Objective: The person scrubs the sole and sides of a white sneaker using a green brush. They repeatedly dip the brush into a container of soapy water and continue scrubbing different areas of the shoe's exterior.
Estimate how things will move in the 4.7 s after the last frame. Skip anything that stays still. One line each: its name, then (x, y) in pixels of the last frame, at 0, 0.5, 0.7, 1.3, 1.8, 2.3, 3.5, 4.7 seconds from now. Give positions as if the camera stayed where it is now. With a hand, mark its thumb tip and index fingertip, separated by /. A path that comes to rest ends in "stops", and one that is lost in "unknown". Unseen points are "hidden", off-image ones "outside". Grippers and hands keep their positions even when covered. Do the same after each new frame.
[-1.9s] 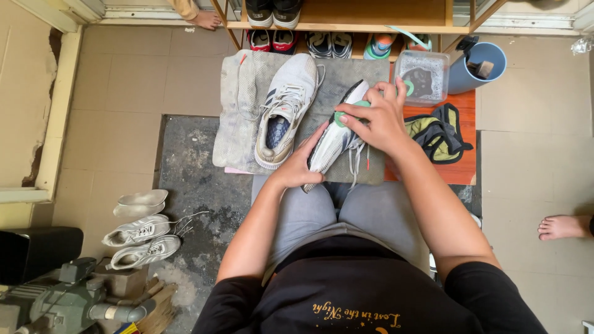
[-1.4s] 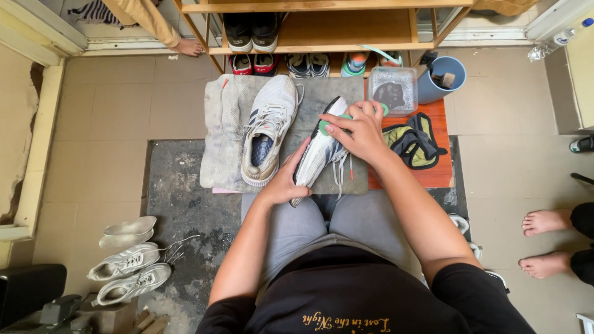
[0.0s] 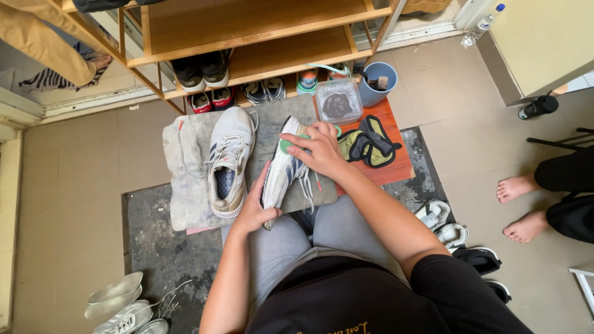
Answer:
white sneaker with dark stripes: (284, 169) (286, 151) (286, 150) (283, 153) (278, 153) (274, 154) (269, 150) (268, 152)
green scrub brush: (303, 140) (306, 118) (309, 109) (325, 116) (328, 124) (295, 146) (277, 173) (272, 169)
left hand: (280, 214)/(268, 161) (279, 198)/(267, 150) (278, 195)/(267, 147) (275, 201)/(260, 154) (277, 198)/(257, 154) (278, 200)/(257, 155) (265, 202)/(249, 154) (263, 201)/(250, 154)
right hand: (290, 149)/(284, 136) (300, 124)/(294, 108) (310, 115)/(308, 96) (314, 113)/(326, 102) (314, 131)/(332, 125) (289, 149)/(282, 135) (273, 185)/(261, 174) (260, 187)/(253, 184)

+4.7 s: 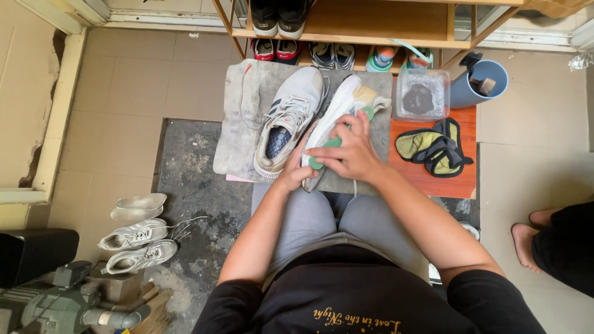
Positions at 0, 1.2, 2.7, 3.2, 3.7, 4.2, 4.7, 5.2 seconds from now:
white sneaker with dark stripes: (334, 125) (334, 129) (346, 122) (347, 128) (351, 119) (352, 117) (342, 132) (350, 117)
green scrub brush: (334, 144) (356, 119) (360, 131) (376, 100) (365, 123) (365, 123) (368, 103) (346, 130)
left hand: (314, 173)/(315, 121) (318, 175)/(320, 122) (322, 178)/(326, 127) (326, 179)/(331, 126) (328, 178)/(332, 128) (327, 178)/(332, 124) (324, 178)/(329, 126) (324, 179)/(328, 127)
right hand: (317, 158)/(310, 153) (342, 129)/(339, 110) (337, 142)/(327, 122) (362, 102)/(355, 85) (349, 136)/(337, 117) (350, 142)/(333, 122) (348, 119)/(335, 113) (325, 161)/(313, 159)

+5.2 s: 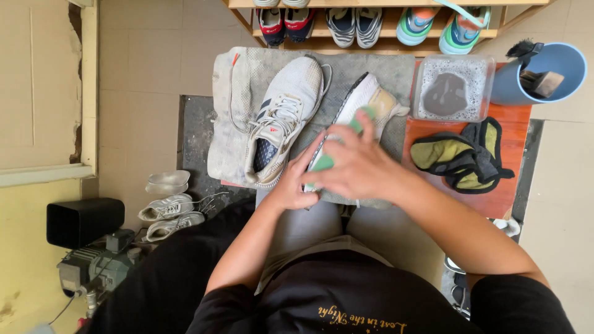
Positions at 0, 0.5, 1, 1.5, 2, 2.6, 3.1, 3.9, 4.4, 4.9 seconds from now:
white sneaker with dark stripes: (350, 123) (340, 133) (349, 125) (343, 133) (344, 131) (338, 142) (335, 145) (337, 139) (334, 142) (331, 151)
green scrub brush: (340, 145) (356, 126) (345, 150) (367, 133) (351, 145) (366, 128) (361, 140) (341, 139) (346, 129) (363, 124)
left hand: (317, 196)/(322, 136) (318, 196)/(319, 137) (317, 197)/(323, 136) (316, 196)/(322, 135) (316, 195)/(321, 136) (316, 196)/(321, 134) (316, 195)/(321, 133) (320, 191)/(329, 143) (321, 188)/(323, 136) (325, 209)/(318, 141)
right hand: (314, 181)/(298, 182) (337, 141)/(322, 135) (325, 170)/(311, 167) (337, 150)/(333, 133) (321, 163)/(315, 147) (332, 143)/(328, 121) (333, 147)/(337, 126) (322, 157)/(316, 148) (328, 140)/(324, 135) (341, 133)/(336, 121)

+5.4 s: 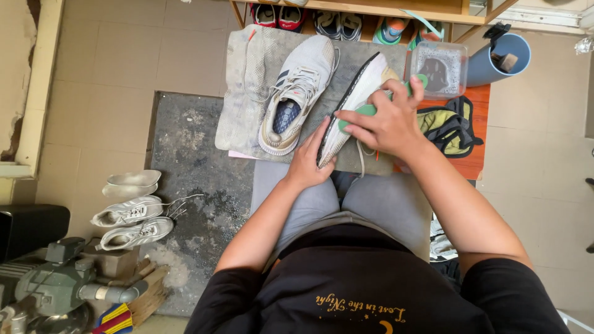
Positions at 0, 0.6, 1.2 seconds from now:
green scrub brush: (369, 109) (357, 115) (353, 134)
right hand: (345, 128)/(340, 114) (335, 132)/(329, 123) (335, 154)/(327, 127)

